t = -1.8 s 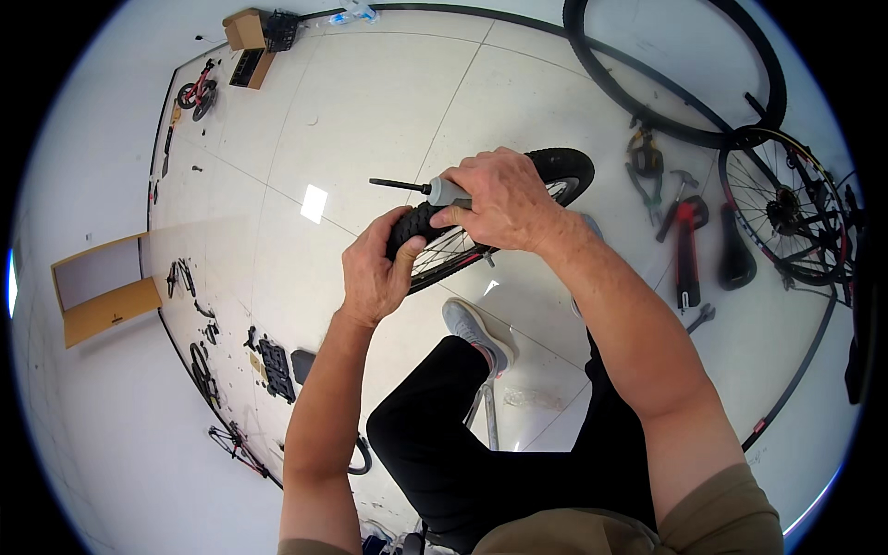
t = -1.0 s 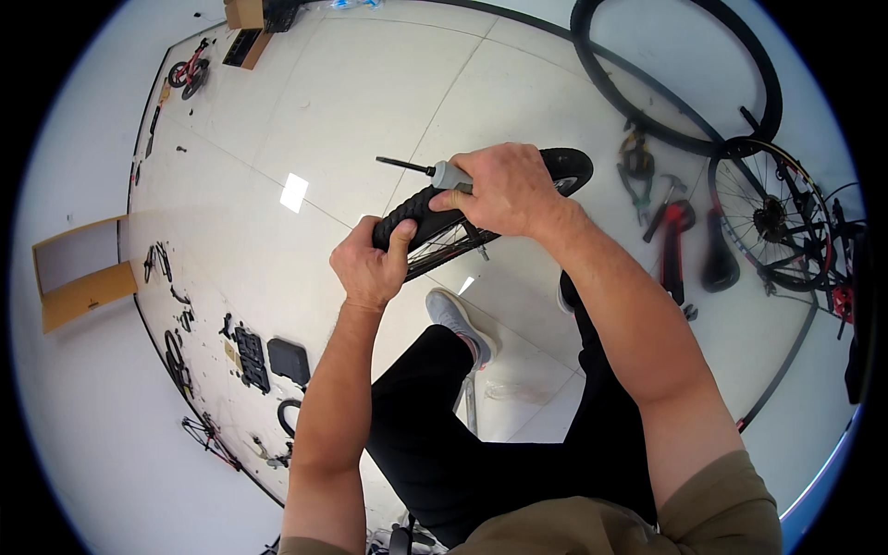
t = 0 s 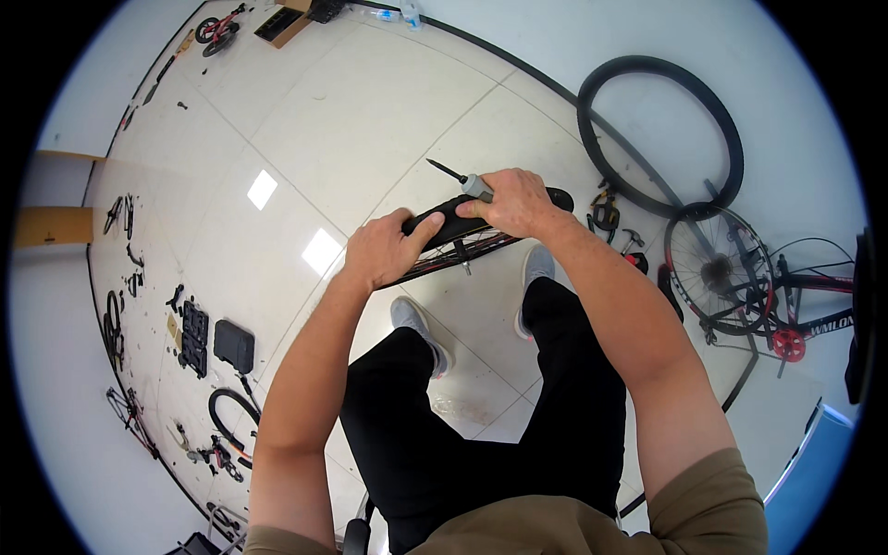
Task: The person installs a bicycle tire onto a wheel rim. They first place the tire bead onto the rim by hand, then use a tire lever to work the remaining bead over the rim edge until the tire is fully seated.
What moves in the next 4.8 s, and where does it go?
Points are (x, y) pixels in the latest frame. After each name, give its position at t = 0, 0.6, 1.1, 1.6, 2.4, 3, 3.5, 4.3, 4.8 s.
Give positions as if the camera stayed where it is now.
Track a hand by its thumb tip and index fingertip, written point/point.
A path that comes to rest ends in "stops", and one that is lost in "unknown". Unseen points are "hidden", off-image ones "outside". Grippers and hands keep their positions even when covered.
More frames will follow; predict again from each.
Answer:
bicycle wheel with black knobby tire: (455, 233) (461, 239) (457, 238) (461, 241) (461, 234) (467, 230) (460, 227) (461, 219) (475, 214)
gray-handled screwdriver: (475, 186) (491, 186) (530, 218) (518, 250) (496, 206) (502, 217) (507, 226) (451, 221) (448, 217)
left hand: (440, 219)/(408, 238) (457, 218)/(421, 234) (457, 212)/(424, 232) (467, 211)/(433, 228) (482, 199)/(447, 218) (476, 197)/(451, 209) (466, 183)/(436, 209) (438, 179)/(405, 199) (428, 216)/(418, 163)
right hand: (460, 212)/(482, 206) (468, 206)/(477, 198) (525, 241)/(538, 218) (532, 262)/(527, 242) (520, 203)/(519, 198) (510, 220)/(504, 217) (514, 237)/(512, 217) (444, 235)/(456, 227) (451, 233)/(447, 223)

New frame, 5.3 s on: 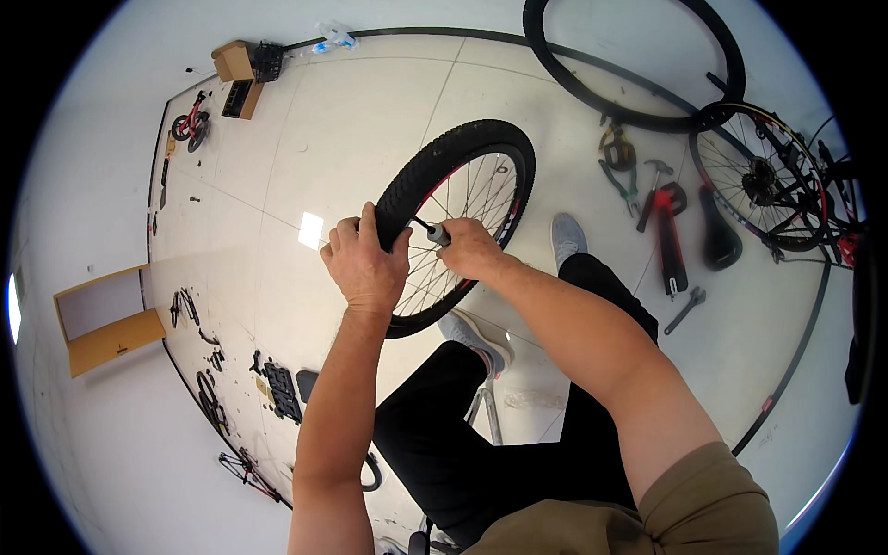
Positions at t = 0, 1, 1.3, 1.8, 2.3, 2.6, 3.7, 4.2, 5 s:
bicycle wheel with black knobby tire: (454, 225) (447, 228) (447, 232) (445, 241) (446, 248) (445, 252) (446, 235) (447, 241) (433, 206)
gray-handled screwdriver: (438, 234) (428, 244) (438, 239) (442, 251) (447, 238) (437, 234) (468, 190) (442, 236) (429, 201)
left hand: (402, 233)/(369, 202) (391, 239)/(370, 232) (412, 217)/(372, 227) (412, 187)/(422, 239) (395, 183)/(417, 222) (386, 184)/(414, 220) (419, 185)/(400, 210) (397, 211)/(395, 228) (360, 187)/(365, 211)
right hand: (445, 250)/(443, 242) (443, 259)/(438, 252) (449, 257)/(444, 248) (453, 261)/(449, 254) (457, 250)/(446, 239) (437, 248)/(436, 251) (443, 200)/(446, 206) (431, 221)/(423, 226) (408, 215)/(385, 198)

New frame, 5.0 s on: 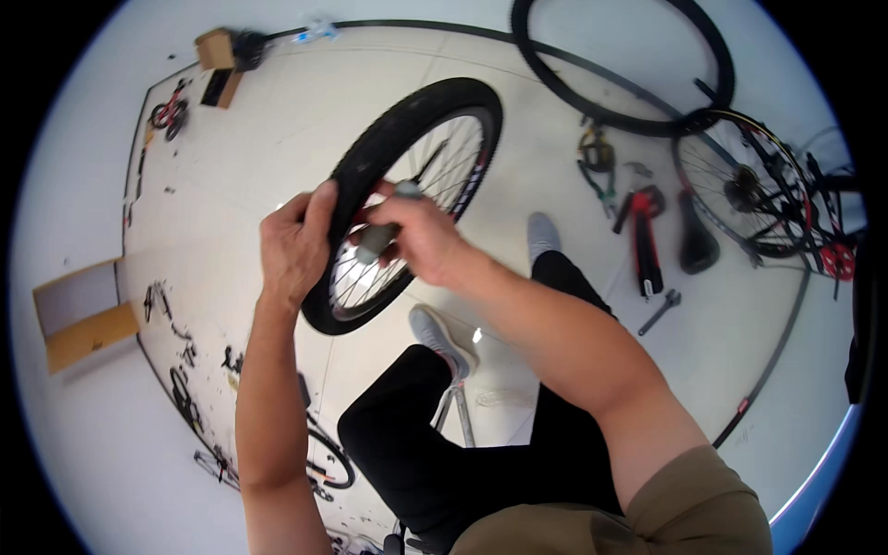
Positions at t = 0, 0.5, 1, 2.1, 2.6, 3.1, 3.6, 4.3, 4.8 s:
bicycle wheel with black knobby tire: (404, 203) (423, 195) (437, 204) (401, 204) (399, 214) (438, 204) (438, 199) (451, 205) (447, 203)
gray-handled screwdriver: (400, 197) (450, 204) hidden (496, 153) (492, 160) (480, 191) (485, 190) (483, 206) (486, 201)
left hand: (329, 182)/(333, 207) (418, 254)/(378, 220) (499, 257)/(437, 198) (430, 262)/(408, 238) (430, 268)/(411, 243) (497, 266)/(446, 218) (468, 254)/(451, 220) (473, 249)/(476, 236) (468, 259)/(482, 241)
right hand: (377, 212)/(354, 193) (416, 214)/(408, 223) (493, 145)/(472, 158) (468, 152)/(468, 154) (467, 158)/(465, 159) (475, 152)/(456, 163) (478, 147)/(460, 163) (468, 157)/(456, 172) (478, 150)/(457, 165)

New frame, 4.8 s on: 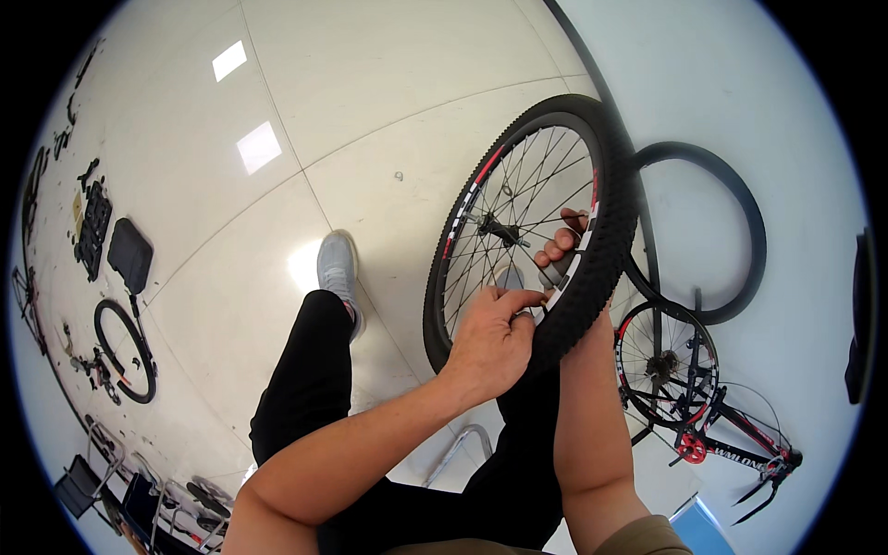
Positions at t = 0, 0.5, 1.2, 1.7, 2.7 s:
left hand: (524, 314)/(536, 301) (588, 352)/(537, 303) (587, 358)/(540, 303) (584, 358)/(534, 300) (591, 355)/(543, 302)

